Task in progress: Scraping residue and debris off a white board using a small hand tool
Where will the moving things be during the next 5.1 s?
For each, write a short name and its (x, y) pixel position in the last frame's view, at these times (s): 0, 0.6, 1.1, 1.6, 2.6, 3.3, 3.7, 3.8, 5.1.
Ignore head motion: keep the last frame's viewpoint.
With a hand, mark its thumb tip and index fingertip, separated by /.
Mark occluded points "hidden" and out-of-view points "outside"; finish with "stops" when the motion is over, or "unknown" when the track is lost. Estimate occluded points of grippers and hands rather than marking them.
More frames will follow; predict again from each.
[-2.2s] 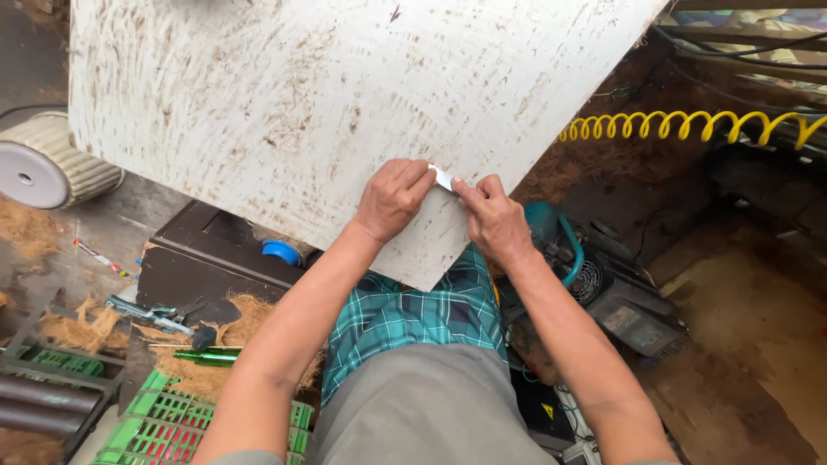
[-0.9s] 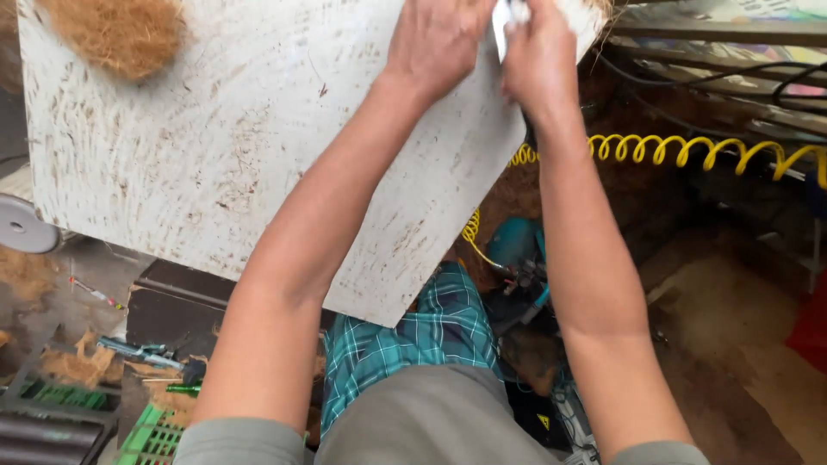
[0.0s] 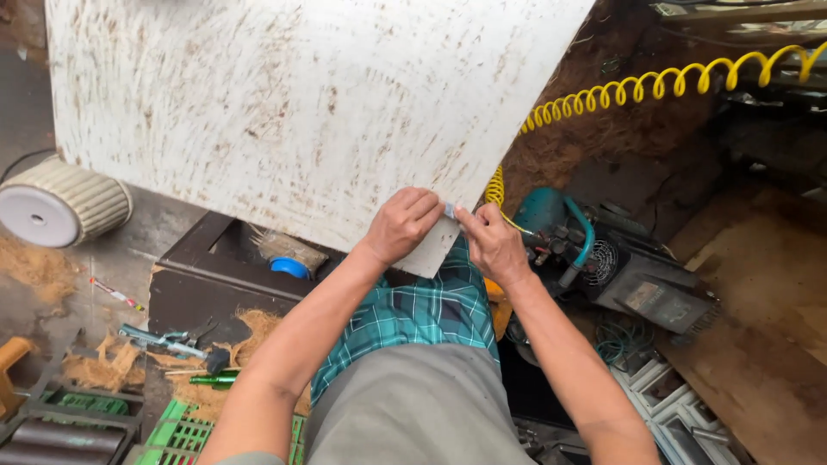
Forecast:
black-handled knife: (451, 212) (457, 193) (494, 120) outside (630, 6) (456, 232) (491, 163) (504, 132) outside
left hand: (443, 205)/(441, 206) (442, 187)/(443, 189) (479, 108)/(476, 113) outside outside (438, 226)/(438, 225) (474, 152)/(469, 155) (488, 120)/(482, 125) unknown
right hand: (471, 226)/(456, 211) (485, 207)/(465, 196) (513, 139)/(495, 121) outside (649, 5)/outside (475, 245)/(464, 234) (510, 177)/(499, 167) (525, 150)/(511, 139) outside

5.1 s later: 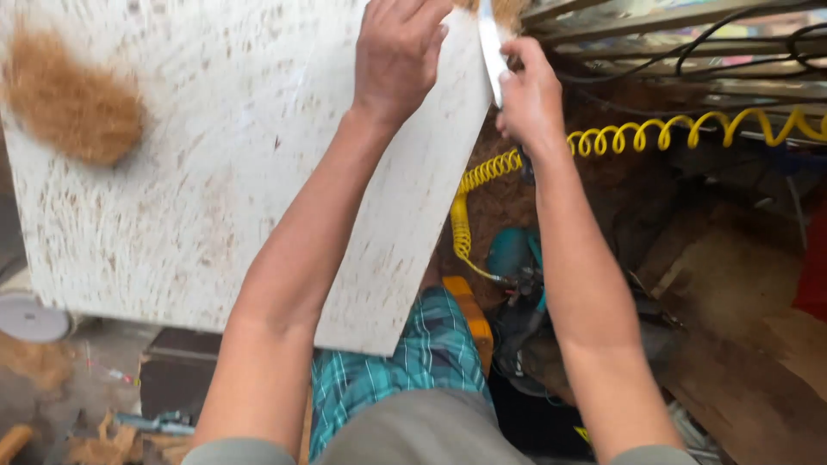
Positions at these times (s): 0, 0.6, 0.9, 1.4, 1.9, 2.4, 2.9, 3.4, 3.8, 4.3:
black-handled knife: (494, 65) (317, 266) (315, 119) (208, 186) (260, 146) (245, 275) (210, 210) (319, 157) (236, 318) (240, 316)
right hand: (509, 84)/(495, 60) (333, 283)/(325, 257) (331, 133)/(319, 118) (250, 196)/(201, 183) (278, 170)/(254, 145) (278, 268)/(236, 262) (236, 209)/(195, 197) (332, 173)/(306, 147) (271, 305)/(232, 308) (274, 308)/(230, 316)

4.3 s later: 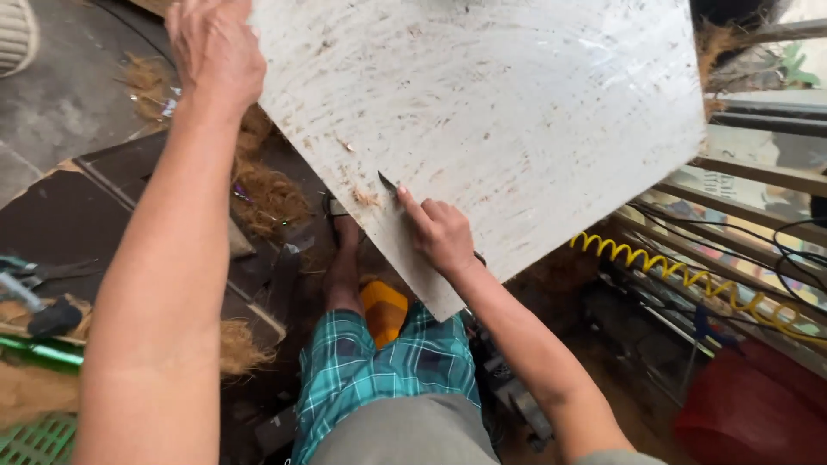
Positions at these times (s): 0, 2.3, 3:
black-handled knife: (398, 194) (610, 77) (347, 77)
left hand: (241, 24)/outside (243, 23)/outside (221, 38)/outside
right hand: (427, 209)/(405, 187) (591, 91)/(605, 69) (375, 108)/(347, 67)

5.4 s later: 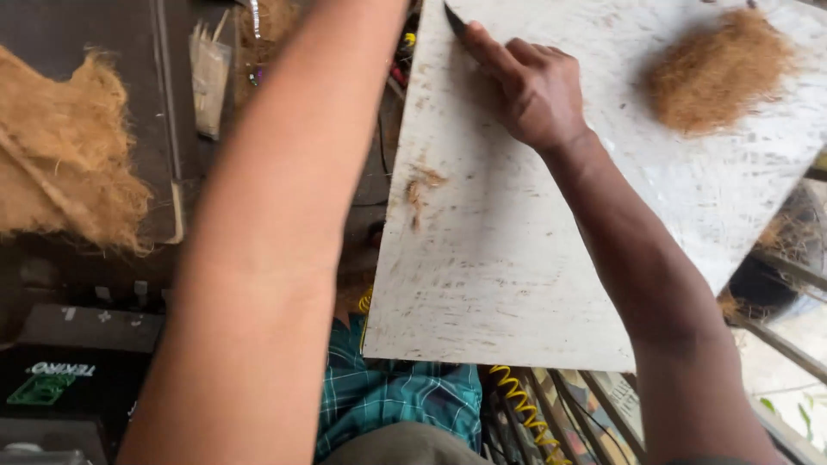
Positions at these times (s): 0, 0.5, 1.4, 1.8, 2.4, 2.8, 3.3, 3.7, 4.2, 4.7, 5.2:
black-handled knife: (465, 34) (419, 157) (389, 224) (462, 92) (434, 193) (430, 279) (529, 293) (566, 356) (578, 418) (612, 395) (571, 397)
small clump of scraped brown residue: (416, 194) (416, 194) (450, 157) (466, 139) (484, 196) (497, 237) (510, 280) (552, 293) hidden hidden hidden
right hand: (492, 57)/(473, 27) (452, 161)/(426, 137) (423, 223)/(386, 207) (465, 120)/(466, 82) (450, 194)/(418, 178) (444, 282)/(412, 268) (526, 308)/(539, 284) (558, 365)/(575, 349) (580, 431)/(585, 410) (607, 407)/(615, 395) (570, 413)/(573, 396)

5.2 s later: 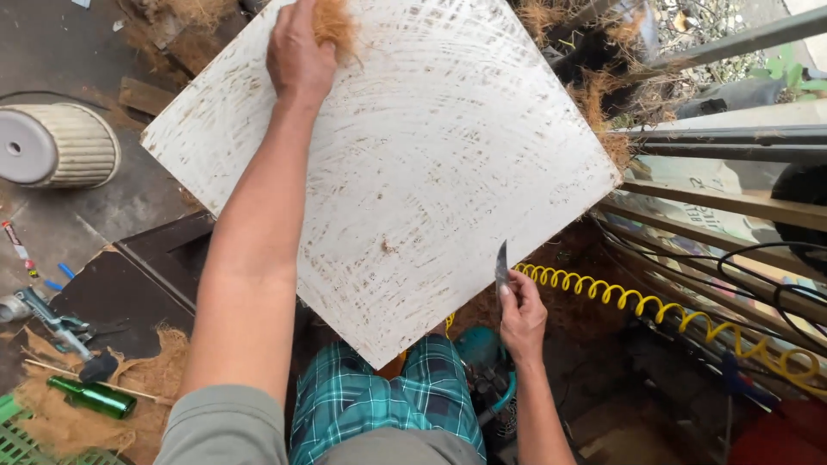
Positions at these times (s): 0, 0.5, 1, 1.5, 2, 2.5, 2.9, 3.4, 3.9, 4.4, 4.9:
black-handled knife: (503, 274) (550, 200) (335, 210) (370, 207) (487, 168) (301, 177) (543, 82) (288, 97) (322, 46) (515, 69) (493, 56)
ball of brown coconut fiber: (328, 26) (193, 115) (117, 361) hidden hidden hidden hidden hidden hidden hidden hidden
left hand: (326, 46)/outside (211, 133)/(174, 110) (132, 370)/(108, 375) (109, 412)/(54, 449) (212, 223)/(174, 202) (222, 175)/(195, 153) (204, 177)/(183, 154) (164, 181)/(137, 169) (162, 182)/(136, 172) (180, 178)/(148, 168) (169, 173)/(150, 161)
right hand: (508, 287)/(509, 271) (546, 214)/(553, 197) (330, 204)/(331, 188) (358, 185)/(362, 187) (485, 160)/(499, 147) (331, 177)/(317, 155) (538, 84)/(546, 56) (298, 111)/(287, 84) (332, 80)/(325, 42) (505, 66)/(509, 39) (482, 54)/(498, 28)

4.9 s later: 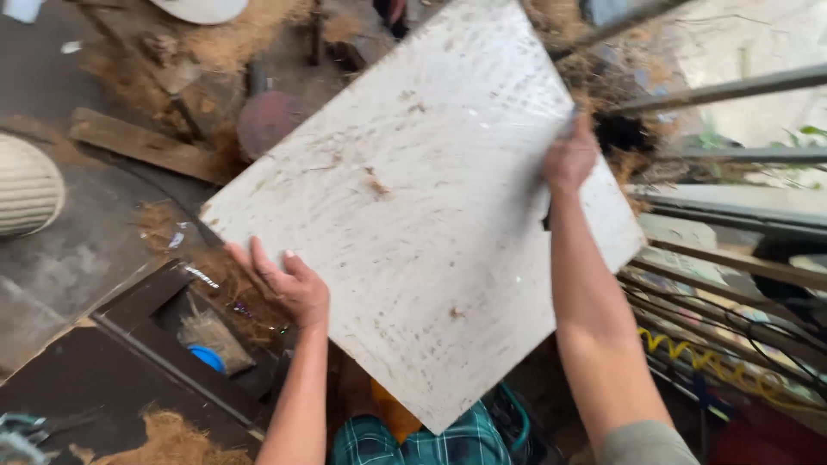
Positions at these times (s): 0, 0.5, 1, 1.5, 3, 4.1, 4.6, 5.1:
black-handled knife: (566, 136) (425, 108) (372, 106) (420, 50) (389, 51) (379, 134) (534, 121) (488, 215)
left hand: (283, 255)/(254, 240) (286, 257)/(256, 240) (282, 252)/(256, 236) (278, 252)/(253, 235) (275, 252)/(256, 234) (275, 254)/(250, 237) (277, 256)/(246, 238) (323, 257)/(275, 235)
right hand: (557, 134)/(571, 112) (443, 142)/(438, 96) (394, 130)/(382, 86) (439, 64)/(423, 24) (415, 81)/(396, 43) (395, 161)/(377, 130) (531, 134)/(532, 109) (492, 215)/(492, 188)

